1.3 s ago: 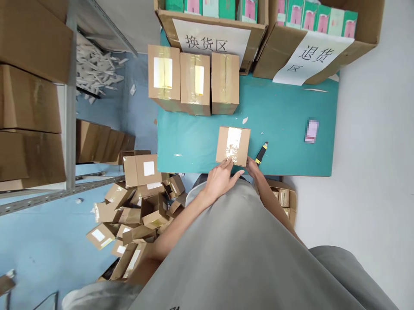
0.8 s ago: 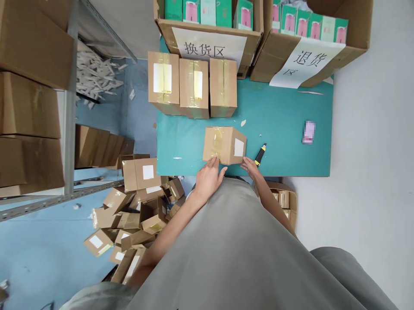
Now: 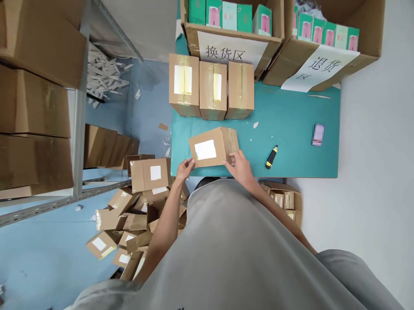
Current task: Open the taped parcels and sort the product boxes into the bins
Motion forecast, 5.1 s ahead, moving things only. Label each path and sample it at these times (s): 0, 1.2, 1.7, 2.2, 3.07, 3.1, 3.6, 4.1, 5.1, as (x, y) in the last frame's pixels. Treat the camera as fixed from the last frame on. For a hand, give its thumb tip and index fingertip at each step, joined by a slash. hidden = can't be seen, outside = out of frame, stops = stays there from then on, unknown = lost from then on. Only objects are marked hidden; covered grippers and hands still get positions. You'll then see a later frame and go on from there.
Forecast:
taped cardboard parcel: (213, 147) (223, 147) (245, 146) (248, 144) (221, 142) (220, 143) stops
taped parcel with wide white label: (184, 84) (184, 84) (184, 84) (184, 84) (184, 84) (184, 84) (184, 84) (181, 87) (221, 86)
taped parcel with narrow white label: (213, 89) (213, 89) (213, 89) (213, 89) (213, 89) (213, 89) (213, 89) (211, 92) (247, 91)
taped parcel with plain top: (241, 89) (241, 89) (241, 89) (241, 89) (241, 89) (241, 89) (241, 89) (238, 91) (273, 90)
left hand: (196, 157)/(195, 161) (212, 157)/(204, 153) (255, 171)/(252, 155) (255, 168)/(254, 153) (201, 157)/(202, 151) (201, 159)/(201, 153) (181, 129)/(174, 123) (182, 104)/(174, 102) (189, 128)/(192, 133)
right hand: (224, 161)/(226, 157) (241, 157)/(242, 153) (260, 151)/(258, 151) (259, 154)/(259, 156) (238, 156)/(238, 158) (236, 158)/(236, 159) (245, 138)/(250, 135) (237, 106)/(246, 104) (246, 145)/(246, 143)

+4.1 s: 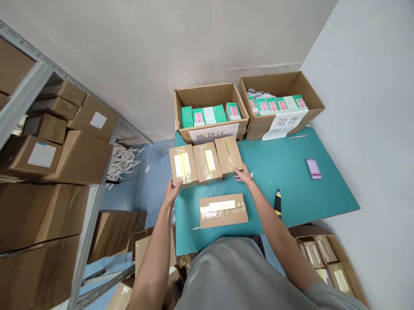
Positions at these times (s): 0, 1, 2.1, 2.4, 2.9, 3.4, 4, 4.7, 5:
taped cardboard parcel: (223, 210) (223, 210) (248, 208) stops
yellow and black utility knife: (278, 204) (278, 204) (278, 204) (279, 202) (278, 201) (237, 215) (236, 215) (240, 214) (280, 210)
taped parcel with wide white label: (183, 166) (214, 158) stops
taped parcel with narrow white label: (207, 163) (236, 155) stops
taped parcel with plain top: (229, 156) (257, 149) stops
left hand: (185, 179)/(179, 177) (193, 198)/(197, 199) (232, 218)/(224, 202) (236, 215)/(229, 202) (234, 220)/(231, 205) stops
right hand: (231, 167)/(239, 161) (250, 199)/(250, 195) (280, 201)/(287, 197) (278, 202)/(284, 196) (283, 199)/(280, 191) (238, 213)/(243, 213) (237, 214)/(241, 208) (243, 211)/(244, 208) (278, 207)/(281, 205)

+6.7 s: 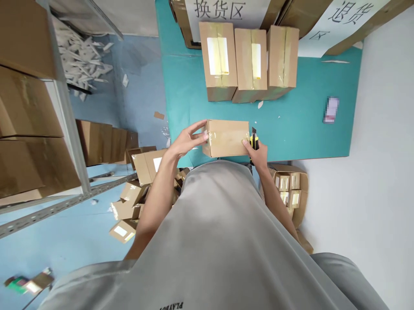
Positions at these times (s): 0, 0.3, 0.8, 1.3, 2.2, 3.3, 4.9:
taped cardboard parcel: (226, 139) (246, 138) (247, 138) (248, 137) (248, 135) (248, 137) (243, 140)
yellow and black utility knife: (254, 141) (271, 137) (255, 146) (237, 146) (232, 143) (232, 147) (267, 148)
left hand: (210, 138)/(210, 120) (229, 137)/(229, 124) (233, 132)/(230, 125) (235, 132)/(230, 125) (235, 131)/(230, 125) (234, 133)/(230, 126) (234, 132)/(233, 124)
right hand: (245, 139)/(250, 147) (262, 136)/(265, 142) (254, 149)/(254, 139) (237, 150)/(236, 137) (235, 148)/(234, 135) (234, 153)/(234, 141) (262, 147)/(265, 142)

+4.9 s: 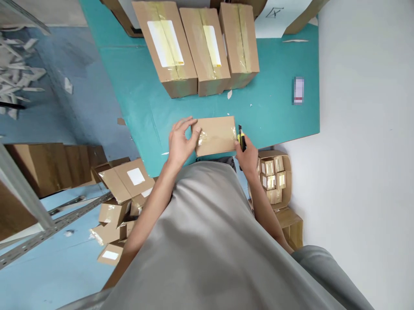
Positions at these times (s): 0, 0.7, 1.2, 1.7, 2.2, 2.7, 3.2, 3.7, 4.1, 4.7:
taped cardboard parcel: (215, 136) (205, 137) (205, 138) (207, 138) (187, 139) (188, 137) (220, 137) stops
yellow and black utility knife: (242, 139) (231, 144) (230, 142) (230, 157) (229, 145) (227, 134) (249, 131) (210, 144) (209, 143) (213, 141)
left hand: (202, 129)/(200, 120) (227, 139)/(226, 134) (227, 140)/(227, 134) (226, 140)/(227, 135) (193, 141)/(192, 132) (166, 143)/(170, 132) (202, 147)/(198, 132) stops
right hand: (236, 140)/(239, 134) (231, 147)/(234, 135) (231, 148)/(236, 136) (231, 163)/(236, 153) unknown

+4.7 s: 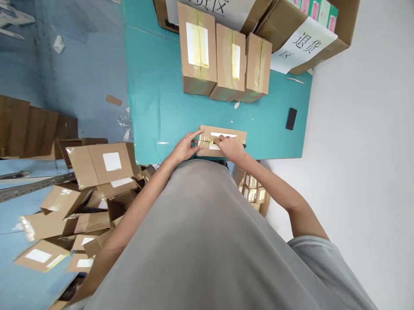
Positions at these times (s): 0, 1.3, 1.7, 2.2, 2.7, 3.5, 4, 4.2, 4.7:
taped cardboard parcel: (222, 142) (220, 141) (233, 141) (240, 138) (275, 130) (241, 139) (233, 137) (233, 136) (236, 132)
yellow and black utility knife: (216, 142) (254, 145) (265, 144) (279, 138) (289, 117) (266, 146) (258, 145) (258, 144) (256, 138)
left hand: (202, 147)/(204, 131) (202, 143)/(200, 129) (218, 143)/(217, 128) (233, 139)/(229, 126) (285, 127)/(287, 120) (246, 136)/(220, 133) (226, 130)/(203, 128) (224, 128)/(206, 127) (222, 129)/(211, 118)
right hand: (222, 143)/(218, 142) (256, 147)/(249, 145) (268, 146)/(259, 144) (281, 138)/(274, 137) (290, 117)/(286, 116) (265, 145)/(263, 148) (256, 142)/(253, 147) (256, 139)/(251, 146) (255, 137)/(254, 133)

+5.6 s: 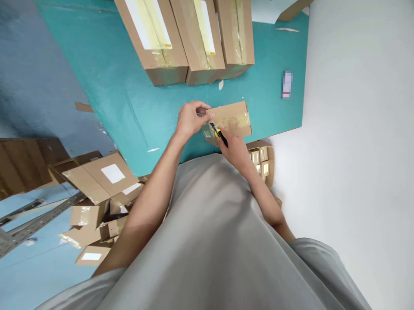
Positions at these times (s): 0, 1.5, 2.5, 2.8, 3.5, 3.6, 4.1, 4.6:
yellow and black utility knife: (220, 134) (245, 138) (252, 123) (250, 124) (251, 133) (253, 136) (262, 125) (248, 116)
left hand: (212, 116)/(210, 110) (220, 133)/(208, 108) (252, 121)/(249, 117) (252, 121)/(248, 118) (252, 123)/(251, 118) (252, 123)/(251, 118) (226, 121)/(216, 105) (209, 132)/(203, 126)
right hand: (218, 137)/(217, 128) (246, 142)/(244, 133) (256, 126)/(250, 115) (254, 129)/(251, 116) (251, 139)/(254, 128) (251, 143)/(256, 132) (263, 127)/(266, 118) (250, 121)/(251, 112)

